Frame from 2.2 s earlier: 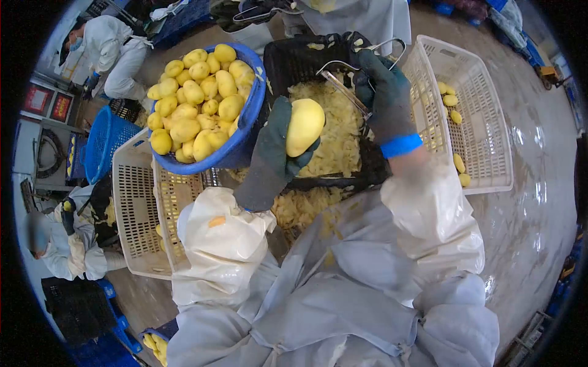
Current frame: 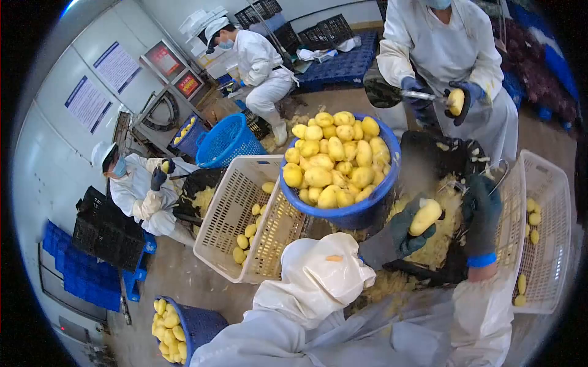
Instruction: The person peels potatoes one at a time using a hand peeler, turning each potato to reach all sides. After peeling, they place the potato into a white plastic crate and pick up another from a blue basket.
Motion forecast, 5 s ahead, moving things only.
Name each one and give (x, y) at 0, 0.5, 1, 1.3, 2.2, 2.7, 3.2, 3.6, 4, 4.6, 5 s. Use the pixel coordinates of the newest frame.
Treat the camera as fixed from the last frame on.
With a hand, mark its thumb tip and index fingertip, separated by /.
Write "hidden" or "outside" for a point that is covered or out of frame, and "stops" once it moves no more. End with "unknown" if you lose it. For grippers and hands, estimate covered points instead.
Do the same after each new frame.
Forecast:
metal hand peeler: (487, 186) (483, 194) (454, 206) (455, 204) (460, 199) (458, 193) (471, 187) (479, 188) (461, 198) (459, 199) (483, 189)
oval yellow potato: (425, 217) (428, 223) (421, 217) (420, 219) (427, 206) (436, 214) (433, 207) (435, 211) (435, 208) (430, 205) (430, 211)
left hand: (424, 218)/(432, 207) (423, 201)/(438, 218) (417, 211)/(429, 212) (416, 197)/(431, 215) (440, 222)/(428, 185) (440, 233)/(437, 195) (430, 216)/(437, 196) (433, 220)/(437, 198) (423, 207)/(436, 203) (415, 194)/(434, 199) (425, 206)/(439, 207)
right hand: (473, 179)/(470, 186) (478, 174)/(474, 182) (457, 189)/(455, 199) (467, 184)/(461, 189) (453, 195)/(448, 197) (455, 186)/(453, 183) (477, 178)/(472, 180) (479, 177)/(475, 183) (472, 181)/(466, 190) (471, 183)/(463, 186) (480, 177)/(477, 179)

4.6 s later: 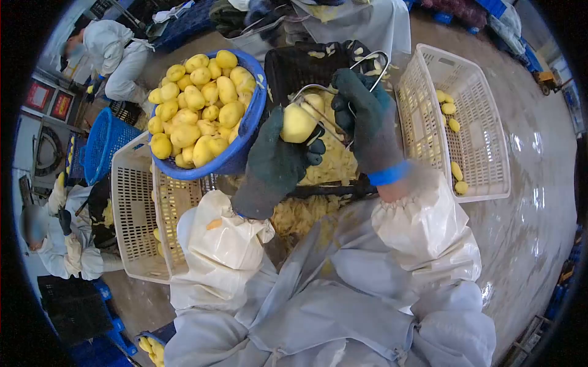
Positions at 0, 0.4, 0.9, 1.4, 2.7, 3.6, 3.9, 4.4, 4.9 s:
metal hand peeler: (340, 99) (373, 82) (341, 96) (349, 92) (344, 96) (363, 88) (347, 99) (358, 88) (340, 108)
oval yellow potato: (301, 119) (300, 126) (298, 129) (291, 128) (296, 121) (295, 130) (306, 128) (302, 134) (219, 117)
left hand: (273, 112)/(307, 109) (292, 123)/(316, 118) (284, 114)/(312, 119) (274, 113)/(311, 130) (277, 113)/(299, 110) (278, 111)/(335, 137) (289, 112)/(320, 122) (291, 114)/(335, 141) (232, 110)/(246, 113)
right hand: (351, 75)/(341, 83) (365, 67)/(362, 71) (356, 70)/(353, 82) (353, 72)/(346, 84) (352, 76)/(344, 83) (367, 63)/(360, 74) (357, 75)/(349, 85) (365, 70)/(356, 76) (342, 89)/(335, 100)

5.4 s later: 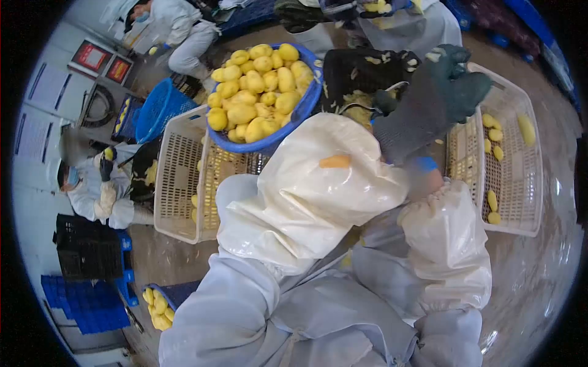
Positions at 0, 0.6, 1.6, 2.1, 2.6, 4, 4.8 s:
metal hand peeler: (395, 94) (364, 119) (349, 109) (374, 100) (388, 85) (369, 90) (378, 86)
oval yellow potato: (526, 129) hidden (484, 171) (484, 171) hidden hidden hidden
large yellow potato: (254, 82) (254, 82) (266, 83) (292, 86) (337, 110) (341, 125) (341, 124)
left hand: (427, 78)/(425, 65) (210, 106)/(209, 107) (257, 81)/(251, 77) (279, 86)/(277, 73) (318, 97)/(338, 94) (347, 151)/(347, 109) (347, 155)/(351, 108)
right hand: (386, 110)/(384, 109) (368, 120)/(364, 109) (341, 97)/(339, 108) (372, 82)/(370, 92) (395, 70)/(387, 74) (378, 73)/(377, 83) (387, 71)/(382, 82)

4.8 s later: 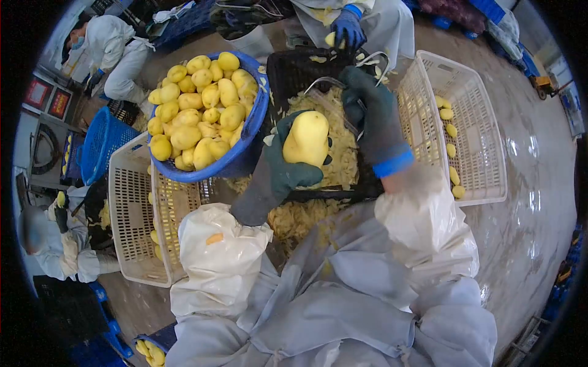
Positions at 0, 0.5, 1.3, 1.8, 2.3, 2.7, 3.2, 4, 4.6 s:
metal hand peeler: (344, 92) (359, 89) (328, 104) (332, 102) (360, 88) (355, 88) (335, 104) (341, 97) (329, 100)
large yellow potato: (306, 139) (303, 142) (294, 133) (297, 140) (291, 137) (291, 130) (295, 140) (300, 140) (292, 136)
left hand: (320, 174)/(315, 120) (294, 138)/(317, 125) (271, 118)/(295, 119) (274, 120)/(305, 123) (274, 119)/(310, 121) (277, 119)/(307, 117) (278, 118)/(309, 126) (284, 123)/(311, 125) (274, 117)/(310, 125)
right hand: (353, 74)/(348, 87) (351, 78)/(347, 87) (333, 92)/(331, 94) (340, 83)/(340, 92) (357, 76)/(355, 84) (360, 77)/(355, 84) (339, 86)/(338, 95) (347, 81)/(345, 90) (339, 84)/(336, 95)

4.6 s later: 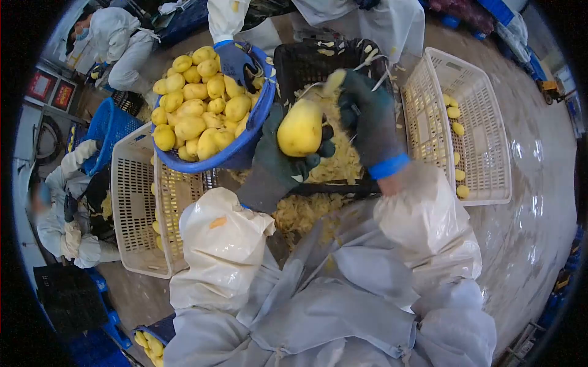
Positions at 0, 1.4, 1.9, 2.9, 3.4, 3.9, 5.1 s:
metal hand peeler: (338, 92) (362, 89) (335, 101) (341, 96) (345, 94) hidden (357, 87)
large yellow potato: (300, 128) (303, 136) (303, 131) (305, 131) (312, 132) (338, 123) (307, 126)
left hand: (281, 108)/(318, 116) (284, 115)/(317, 118) (281, 114)/(308, 113) (286, 117)/(320, 122) (295, 131)/(314, 117) (337, 136)/(329, 95) (318, 140)/(300, 112)
right hand: (349, 76)/(345, 86) (355, 77)/(352, 81) (347, 81)/(343, 90) (353, 79)/(352, 80) (355, 75)/(355, 81) (334, 109)/(323, 104) (360, 73)/(359, 75)

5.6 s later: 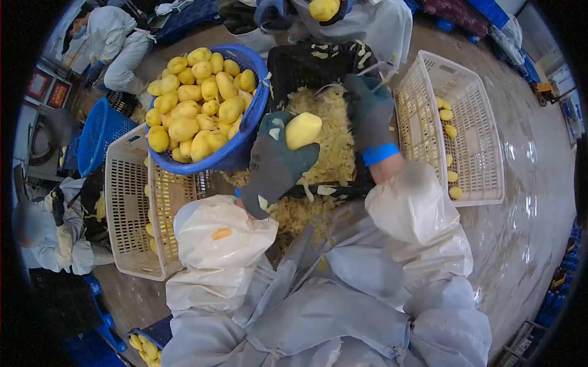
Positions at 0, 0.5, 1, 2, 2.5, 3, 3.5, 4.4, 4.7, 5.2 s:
metal hand peeler: (349, 90) (341, 102) (343, 88) (353, 89) (351, 90) (329, 112) (345, 92) (357, 88) (341, 96) (360, 85)
large yellow potato: (302, 131) (317, 129) (310, 133) (310, 132) (306, 130) (310, 131) (307, 129) (309, 134) stops
left hand: (314, 149)/(297, 121) (324, 146)/(302, 104) (328, 156)/(318, 130) (322, 154)/(317, 139) (320, 161)/(318, 142) (321, 152)/(310, 126) (322, 151)/(320, 139) (313, 147)/(328, 148) (308, 142)/(329, 141) (315, 165)/(330, 144)
right hand: (349, 79)/(350, 86) (332, 99)/(320, 100) (349, 71)/(346, 77) (356, 73)/(353, 81) (353, 73)/(349, 79) (328, 89)/(325, 97) (352, 77)/(345, 78) (355, 79)/(352, 78) (352, 77)/(345, 77) (370, 70)/(363, 77)

